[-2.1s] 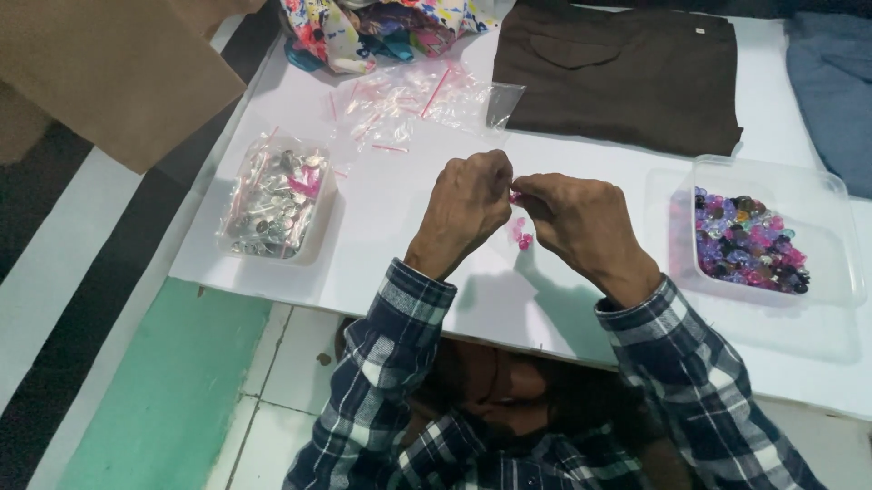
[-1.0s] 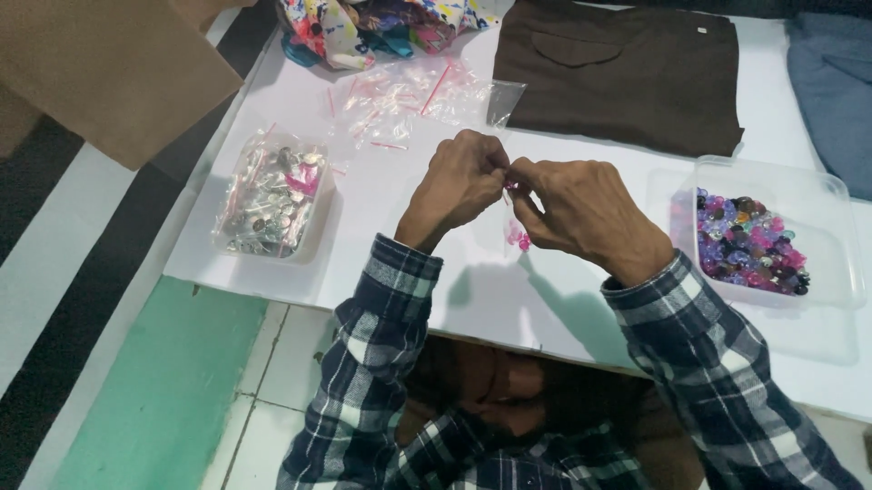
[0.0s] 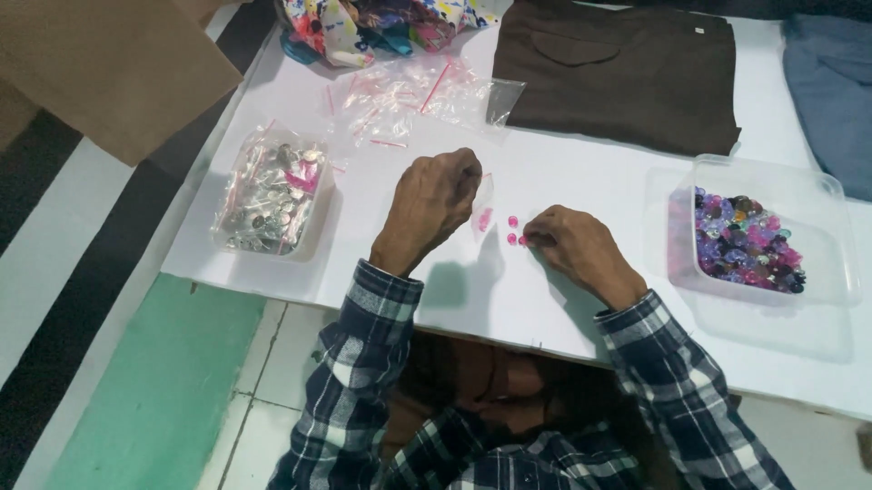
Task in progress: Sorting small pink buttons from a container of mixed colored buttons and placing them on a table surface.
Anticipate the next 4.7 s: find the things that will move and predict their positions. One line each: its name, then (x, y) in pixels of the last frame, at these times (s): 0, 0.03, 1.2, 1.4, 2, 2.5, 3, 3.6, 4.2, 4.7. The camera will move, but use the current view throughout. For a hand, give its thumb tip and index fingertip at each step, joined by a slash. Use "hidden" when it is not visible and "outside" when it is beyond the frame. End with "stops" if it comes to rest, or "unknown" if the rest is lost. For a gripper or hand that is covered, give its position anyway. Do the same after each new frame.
small zip bag of pink buttons: (484, 204) (485, 204) (528, 218) (513, 220) (511, 224) (506, 217) (507, 220) (475, 206) (490, 212) (510, 206)
pink button: (523, 241) (523, 241) (520, 185) (515, 202) (503, 205) (497, 204) hidden hidden hidden hidden
pink button: (512, 220) (512, 220) hidden hidden hidden hidden hidden (515, 221) (524, 210) (510, 197)
left hand: (466, 180)/(477, 182) (467, 180)/(478, 182) (510, 184)/(513, 187) (514, 187)/(517, 194) (499, 189)/(507, 186) (484, 180)/(496, 181) (482, 185)/(494, 183) (456, 182)/(465, 184) (471, 183)/(478, 187) (498, 192)/(503, 192)
right hand: (533, 243)/(525, 233) (534, 242)/(525, 233) (518, 193)/(520, 180) (521, 208)/(519, 195) (513, 212)/(505, 202) (521, 210)/(500, 202) (516, 208)/(502, 201) (525, 226)/(514, 213) (523, 220)/(523, 206) (513, 201)/(512, 188)

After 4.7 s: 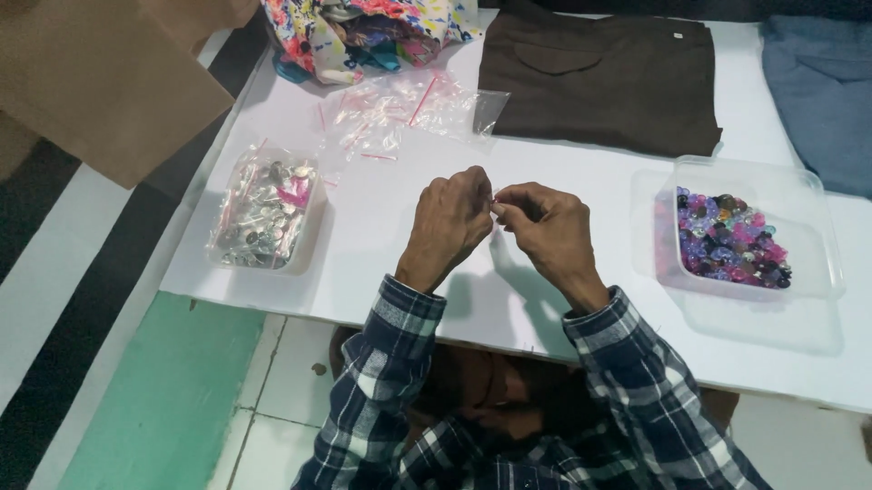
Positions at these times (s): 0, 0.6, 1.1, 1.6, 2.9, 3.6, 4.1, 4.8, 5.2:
small zip bag of pink buttons: (495, 214) (504, 225) (503, 221) (498, 228) (494, 224) (487, 225) (417, 205) (272, 173) (278, 168)
left hand: (483, 200)/(488, 200) (485, 196)/(491, 195) (492, 196)/(497, 194) (480, 195)/(491, 197) (491, 193)/(503, 193) (488, 206)/(489, 196) (392, 190)/(398, 188) (223, 160)/(210, 151) (228, 156)/(219, 151)
right hand: (497, 209)/(496, 196) (502, 204)/(502, 189) (505, 213)/(516, 179) (502, 210)/(500, 201) (506, 212)/(498, 205) (501, 202)/(494, 198) (408, 198)/(419, 187) (268, 160)/(284, 145) (271, 147)/(286, 136)

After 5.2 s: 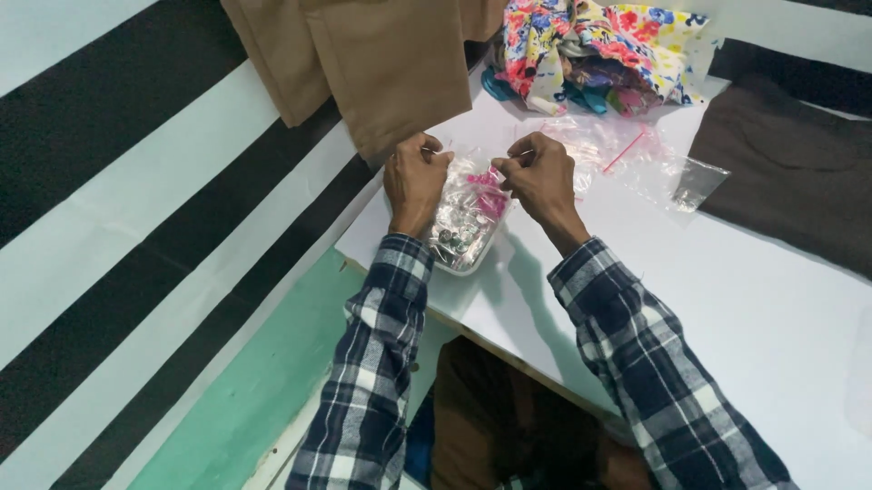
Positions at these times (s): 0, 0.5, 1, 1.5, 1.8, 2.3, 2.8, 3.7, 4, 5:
left hand: (449, 156)/(442, 149) (464, 163)/(460, 150) (458, 163)/(454, 145) (610, 176)/(613, 170) outside outside outside outside outside outside
right hand: (497, 161)/(510, 154) (505, 177)/(499, 167) (510, 178)/(511, 160) (695, 218)/(698, 202) outside outside outside outside outside outside

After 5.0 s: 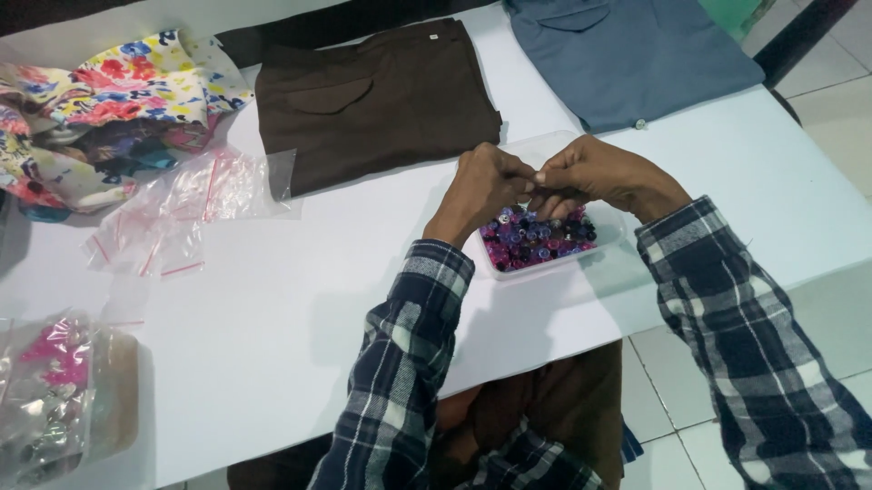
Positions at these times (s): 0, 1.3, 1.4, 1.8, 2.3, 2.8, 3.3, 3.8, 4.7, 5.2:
left hand: (528, 188)/(542, 175) (347, 281)/(345, 261) (352, 282)/(343, 260) (521, 215)/(535, 206) (508, 212)/(515, 201) (534, 189)/(548, 177) (534, 197)/(539, 194) (512, 195)/(519, 191) (524, 191)/(537, 170) (531, 192)/(536, 168)
right hand: (530, 186)/(524, 196) (343, 280)/(352, 269) (359, 278)/(350, 259) (586, 195)/(582, 193) (543, 201)/(536, 199) (570, 187)/(557, 177) (582, 193)/(584, 192) (554, 204)/(560, 210) (543, 186)/(530, 179) (538, 191)/(535, 173)

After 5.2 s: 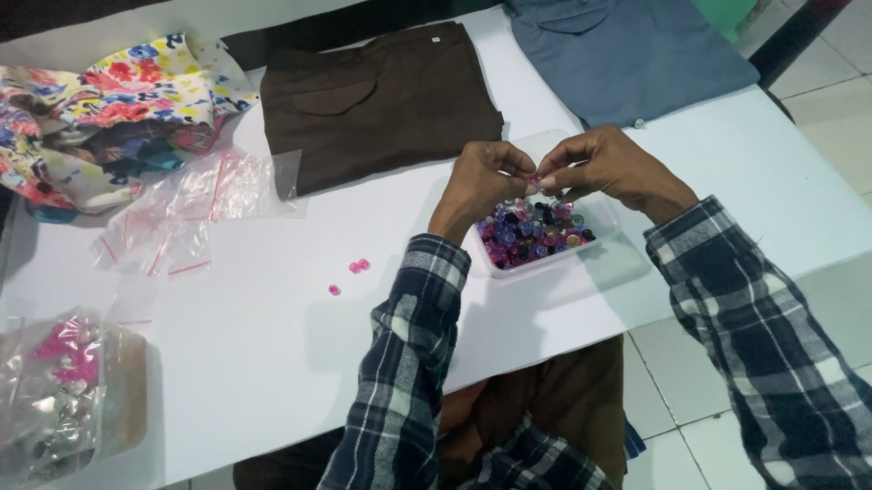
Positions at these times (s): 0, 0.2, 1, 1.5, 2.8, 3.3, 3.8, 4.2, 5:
pink button: (531, 181) (496, 201) (336, 291) (349, 278) (361, 277) (361, 277) (361, 277) (361, 277) hidden
pink button: (538, 178) (537, 176) (370, 280) (370, 273) (373, 278) (373, 278) (373, 278) (373, 278) hidden
left hand: (534, 191)/(538, 167) (536, 188)/(540, 168) (335, 301)/(331, 287) (358, 289)/(343, 268) (511, 198)/(528, 186) (519, 198)/(530, 186) (522, 195)/(532, 196) (528, 187)/(543, 182) (384, 271)/(373, 264)
right hand: (541, 190)/(537, 172) (537, 188)/(533, 172) (369, 286)/(361, 275) (369, 282)/(361, 264) (546, 193)/(536, 192) (556, 188)/(546, 176) (556, 190)/(543, 177) (558, 182)/(546, 164) (410, 284)/(409, 269)

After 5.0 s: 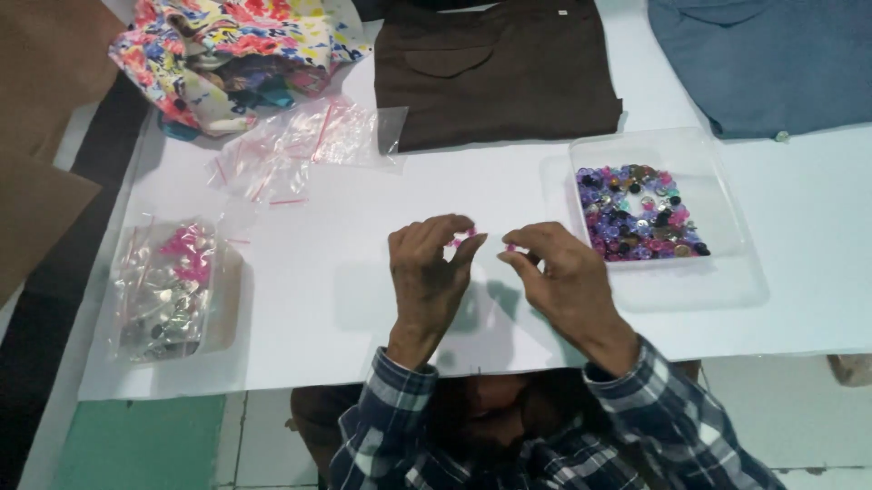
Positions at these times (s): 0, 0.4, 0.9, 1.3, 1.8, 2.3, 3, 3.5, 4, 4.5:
empty clear zip bag: (289, 186) (289, 186) (289, 186) (289, 187) (325, 204) (367, 240) (414, 232) (429, 229) (417, 210) (394, 221)
left hand: (482, 235)/(473, 227) (439, 248)/(430, 241) (420, 247)/(411, 241) (311, 220)/(300, 204) (283, 211)/(292, 212) (315, 228)/(332, 230) (364, 234)/(350, 216) (387, 250)/(383, 249) (381, 243)/(379, 235) (377, 236)/(385, 226)
right hand: (505, 253)/(508, 239) (449, 251)/(455, 238) (443, 252)/(448, 239) (384, 263)/(382, 256) (327, 244)/(323, 221) (342, 230)/(361, 196) (404, 253)/(408, 248) (421, 237)/(417, 232) (411, 221)/(429, 183) (382, 254)/(374, 237)

